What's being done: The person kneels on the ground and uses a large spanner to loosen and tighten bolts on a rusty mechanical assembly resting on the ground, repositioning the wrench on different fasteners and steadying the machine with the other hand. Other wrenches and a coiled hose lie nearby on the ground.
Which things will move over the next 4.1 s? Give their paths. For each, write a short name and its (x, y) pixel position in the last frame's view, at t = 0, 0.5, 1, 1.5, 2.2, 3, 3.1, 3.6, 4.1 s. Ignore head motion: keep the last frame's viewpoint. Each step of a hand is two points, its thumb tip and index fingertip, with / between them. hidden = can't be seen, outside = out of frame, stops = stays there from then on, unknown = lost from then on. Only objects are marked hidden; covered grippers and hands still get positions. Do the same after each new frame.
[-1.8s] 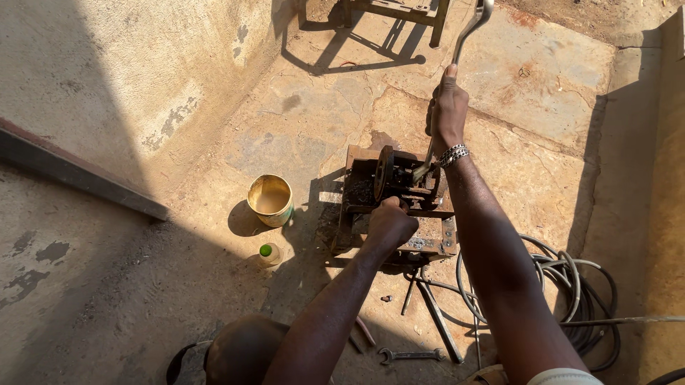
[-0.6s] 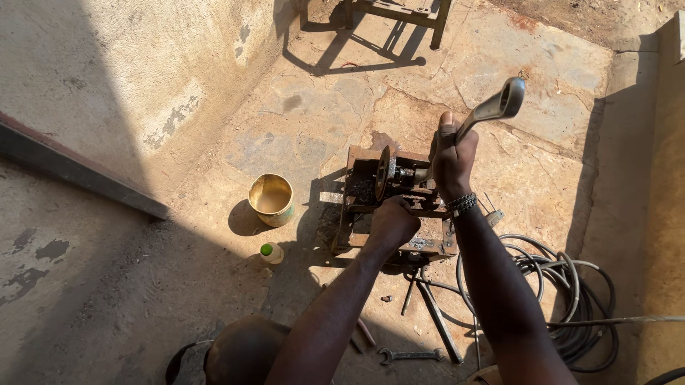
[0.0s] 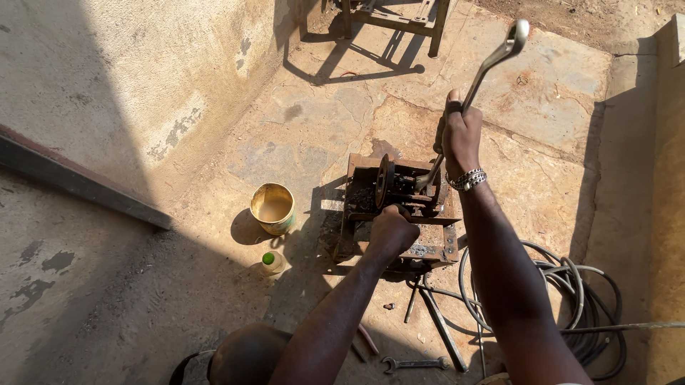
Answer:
large silver ring spanner: (467, 105) (457, 266) (480, 94) (466, 95) (476, 199) (440, 293) (482, 276) (469, 95) (464, 102)
right hand: (454, 94)/(449, 121) (426, 255)/(448, 258) (501, 82)/(475, 110) (480, 72)/(460, 103) (451, 189)/(449, 202) (413, 290)/(436, 284) (465, 264)/(459, 265) (484, 74)/(463, 105) (486, 75)/(464, 103)

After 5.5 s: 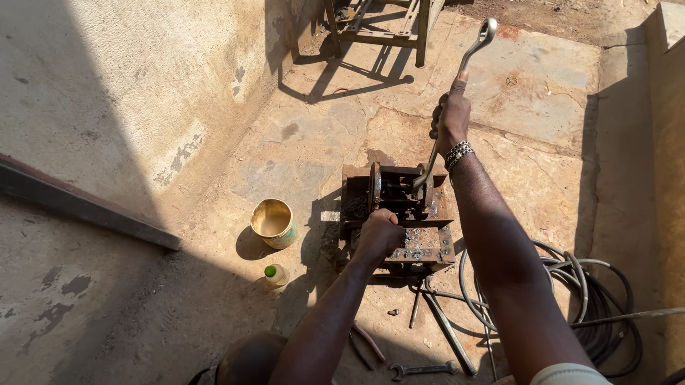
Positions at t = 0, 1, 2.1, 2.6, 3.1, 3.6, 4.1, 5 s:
large silver ring spanner: (451, 102) (468, 142) (445, 166) (429, 259) (419, 248) (403, 245) (444, 110) (442, 147)
left hand: (399, 233)/(395, 229) (398, 231)/(391, 221) (398, 232)/(395, 225) (393, 231)/(394, 227) (393, 225)/(397, 225) (412, 226)/(395, 230) (395, 231)/(396, 228) (395, 230)/(394, 224)
right hand: (462, 75)/(447, 105) (487, 137)/(459, 152) (435, 155)/(432, 173) (408, 245)/(418, 250) (396, 250)/(413, 249) (391, 221)/(409, 224) (449, 76)/(445, 101) (441, 128)/(437, 154)

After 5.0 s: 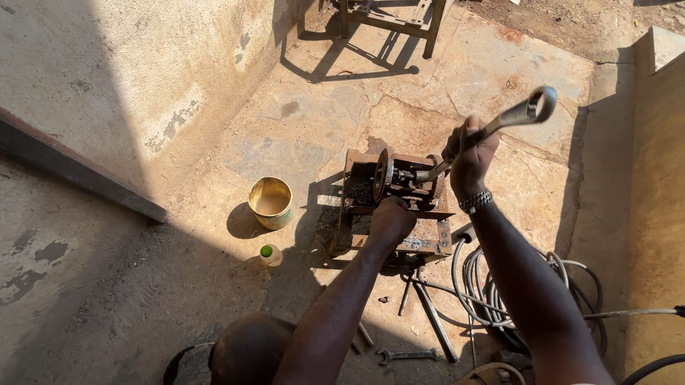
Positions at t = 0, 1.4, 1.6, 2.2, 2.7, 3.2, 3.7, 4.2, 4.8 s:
large silver ring spanner: (475, 138) (412, 341) (403, 356) stops
left hand: (408, 218)/(406, 212) (414, 230)/(404, 209) (384, 235)/(378, 214) (372, 210)/(363, 187) (380, 211)/(372, 187) (373, 211)/(364, 188) (375, 211)/(366, 188) (375, 215)/(367, 191) (383, 218)/(374, 194)
right hand: (474, 119)/(465, 145) (373, 348)/(380, 336) (409, 258)/(417, 265) (424, 177)/(416, 160) (421, 178)/(417, 167) (430, 171)/(420, 166) (427, 176)/(416, 170) (430, 170)/(421, 165) (432, 173)/(428, 167)

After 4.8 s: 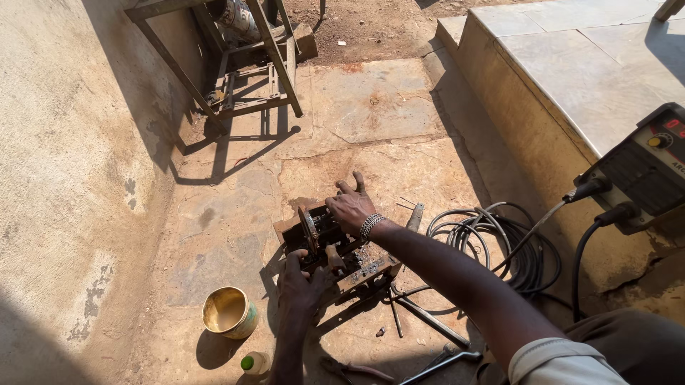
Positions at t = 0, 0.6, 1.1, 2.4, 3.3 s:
rusty mechanical assembly: (337, 253) (337, 253) (337, 253) (339, 240) (330, 235)
left hand: (321, 269)/(304, 254) (325, 266)/(308, 250) (323, 264)/(307, 248) (300, 249)/(308, 254) (325, 269)/(319, 280)
right hand: (343, 208)/(338, 205) (344, 211)/(335, 209) (342, 209)/(338, 208) (394, 242)/(384, 245) (388, 231)/(380, 235)

